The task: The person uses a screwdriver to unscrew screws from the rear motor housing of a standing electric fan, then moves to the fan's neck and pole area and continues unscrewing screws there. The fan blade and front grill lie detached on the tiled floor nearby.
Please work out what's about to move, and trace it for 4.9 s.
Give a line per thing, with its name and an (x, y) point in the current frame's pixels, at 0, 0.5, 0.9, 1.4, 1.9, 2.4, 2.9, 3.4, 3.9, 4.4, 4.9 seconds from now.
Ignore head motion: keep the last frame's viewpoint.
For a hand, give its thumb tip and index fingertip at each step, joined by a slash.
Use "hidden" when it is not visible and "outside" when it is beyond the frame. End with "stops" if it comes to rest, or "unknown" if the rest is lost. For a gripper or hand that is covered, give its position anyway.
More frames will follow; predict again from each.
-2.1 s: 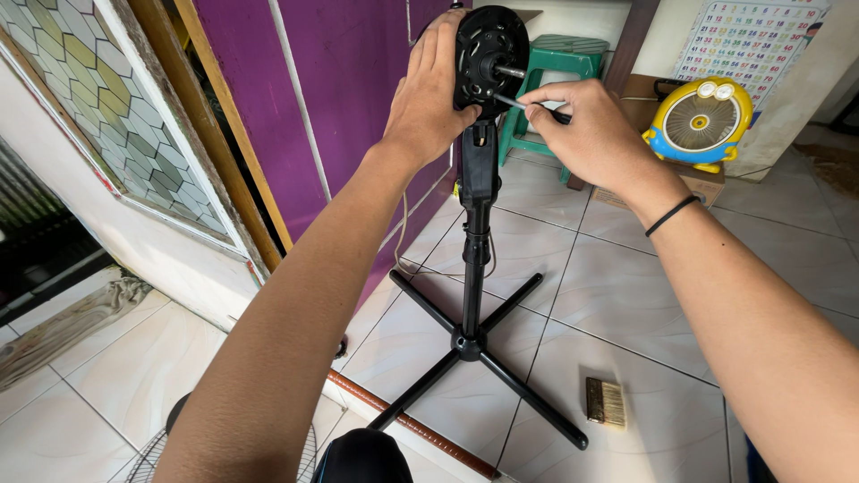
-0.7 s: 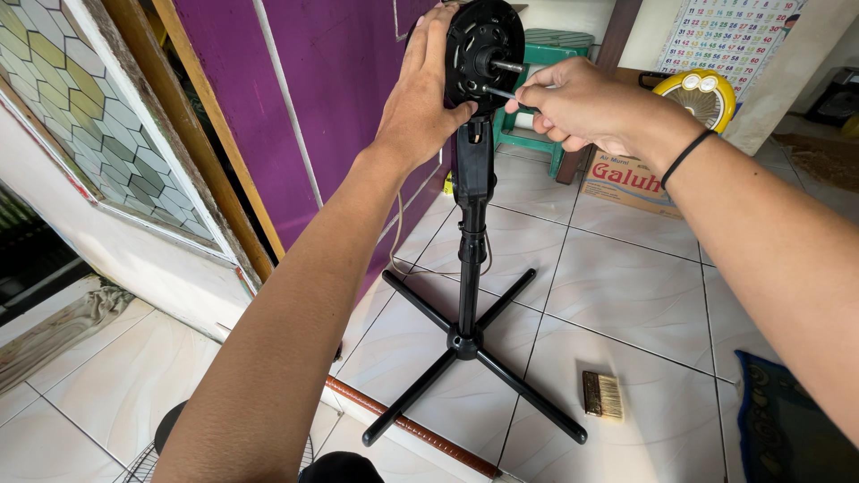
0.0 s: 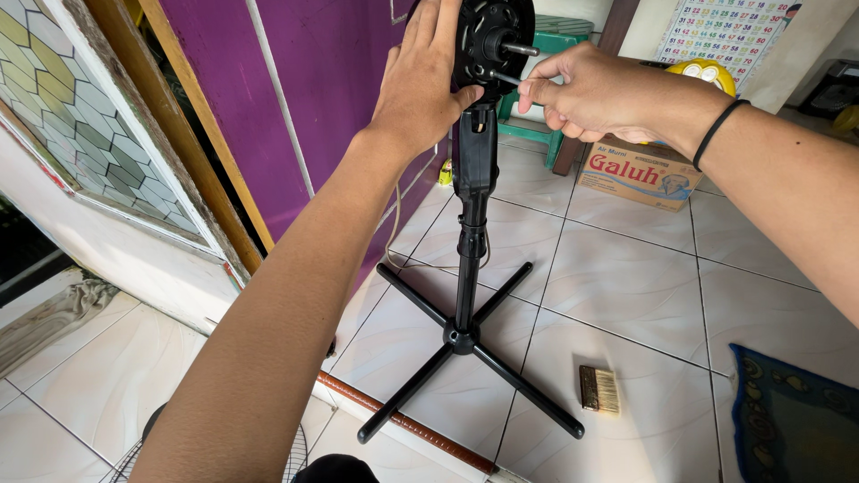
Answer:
black-handled screwdriver: (534, 91) (542, 90) (543, 95) (549, 83) (552, 86) (550, 89) (548, 88) stops
left hand: (477, 98)/outside (476, 96)/outside (477, 97)/outside (480, 95)/outside (477, 97)/outside (476, 98)/outside (474, 97)/outside (483, 114)/(437, 44) (479, 131)/(449, 43) (479, 138)/(448, 55) (481, 134)/(463, 72)
right hand: (528, 92)/(529, 116) (519, 94)/(533, 96) (549, 84)/(535, 71) (567, 56)/(574, 57) (559, 62)/(570, 60) (561, 73)/(569, 74) (556, 84)/(560, 78) (561, 74)/(570, 61) (571, 66)/(566, 72) (572, 73)/(569, 57) (566, 65)/(566, 60)

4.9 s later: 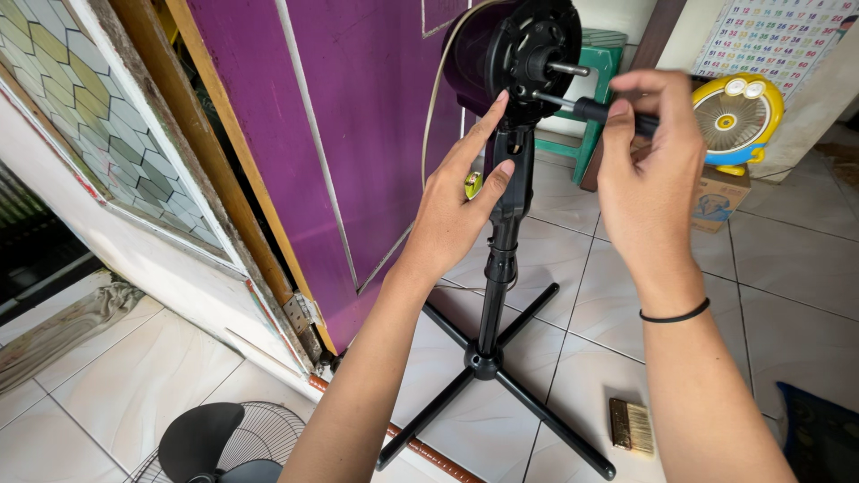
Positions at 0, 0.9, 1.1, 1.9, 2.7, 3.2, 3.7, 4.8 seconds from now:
left hand: (517, 163)/(500, 97) (500, 143)/(487, 83) (498, 148)/(494, 92) (504, 155)/(494, 91) (501, 159)/(493, 90) (503, 159)/(494, 90) (504, 159)/(491, 91) (511, 158)/(486, 87)
right hand: (616, 94)/(615, 88) (621, 113)/(619, 81) (619, 106)/(600, 96) (613, 114)/(615, 91) (612, 105)/(599, 97) (605, 109)/(620, 88) (610, 115)/(647, 46) (606, 103)/(600, 95)

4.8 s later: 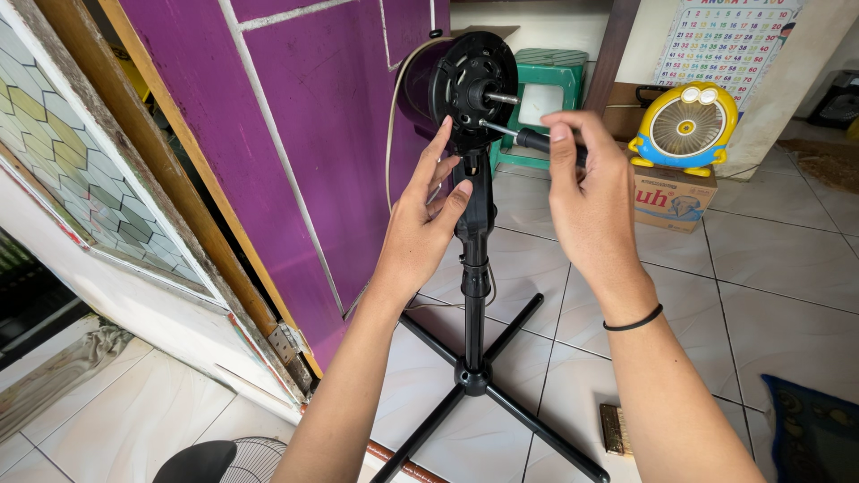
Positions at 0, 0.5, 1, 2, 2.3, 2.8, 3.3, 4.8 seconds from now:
left hand: (470, 182)/(442, 119) (470, 183)/(443, 121) (460, 181)/(449, 126) (269, 182)/(307, 184) (259, 190)/(296, 186) (255, 159)/(290, 153) (253, 130)/(287, 107) (465, 177)/(442, 118)
right hand: (550, 128)/(544, 120) (550, 144)/(553, 113) (551, 137)/(544, 127) (549, 138)/(539, 140) (551, 141)/(547, 128) (549, 145)/(547, 131) (550, 137)/(543, 133) (556, 136)/(544, 133)

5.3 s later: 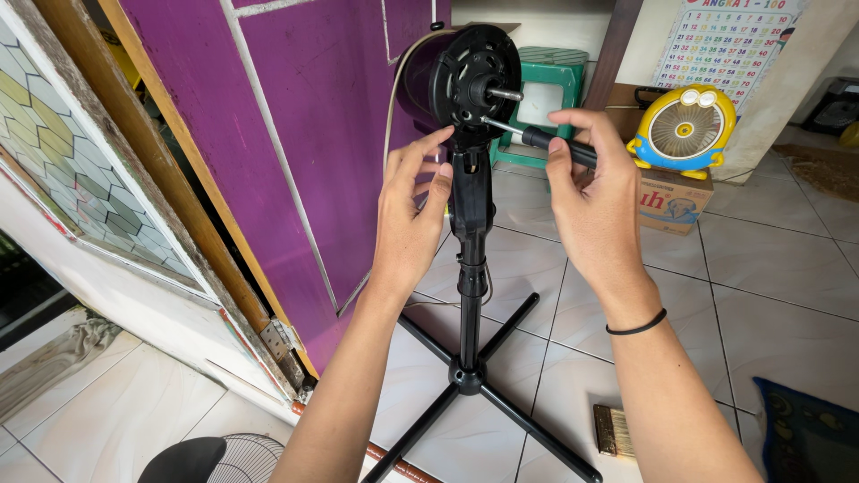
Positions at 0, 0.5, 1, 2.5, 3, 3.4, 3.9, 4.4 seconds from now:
right hand: (550, 142)/(550, 124) (555, 139)/(545, 133) (556, 145)/(561, 108) (550, 130)/(543, 126) (553, 138)/(556, 106) (554, 131)/(547, 120) (553, 138)/(557, 100) (552, 141)/(546, 127)

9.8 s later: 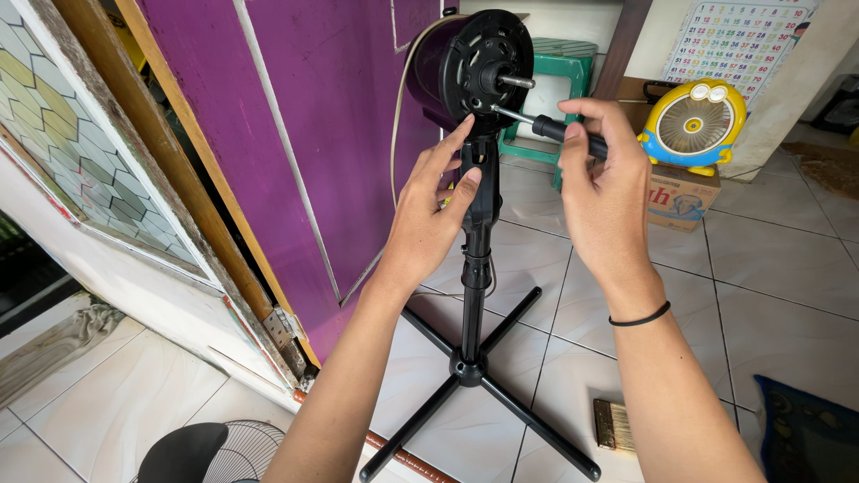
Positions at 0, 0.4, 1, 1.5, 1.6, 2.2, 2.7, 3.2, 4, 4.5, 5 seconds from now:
right hand: (567, 129)/(561, 111) (562, 132)/(567, 102) (567, 136)/(571, 107) (562, 123)/(561, 114) (558, 130)/(568, 104) (556, 126)/(561, 101) (553, 124)/(552, 112) (556, 129)/(574, 84) (553, 133)/(560, 103) (555, 134)/(562, 104) (565, 127)/(558, 111)

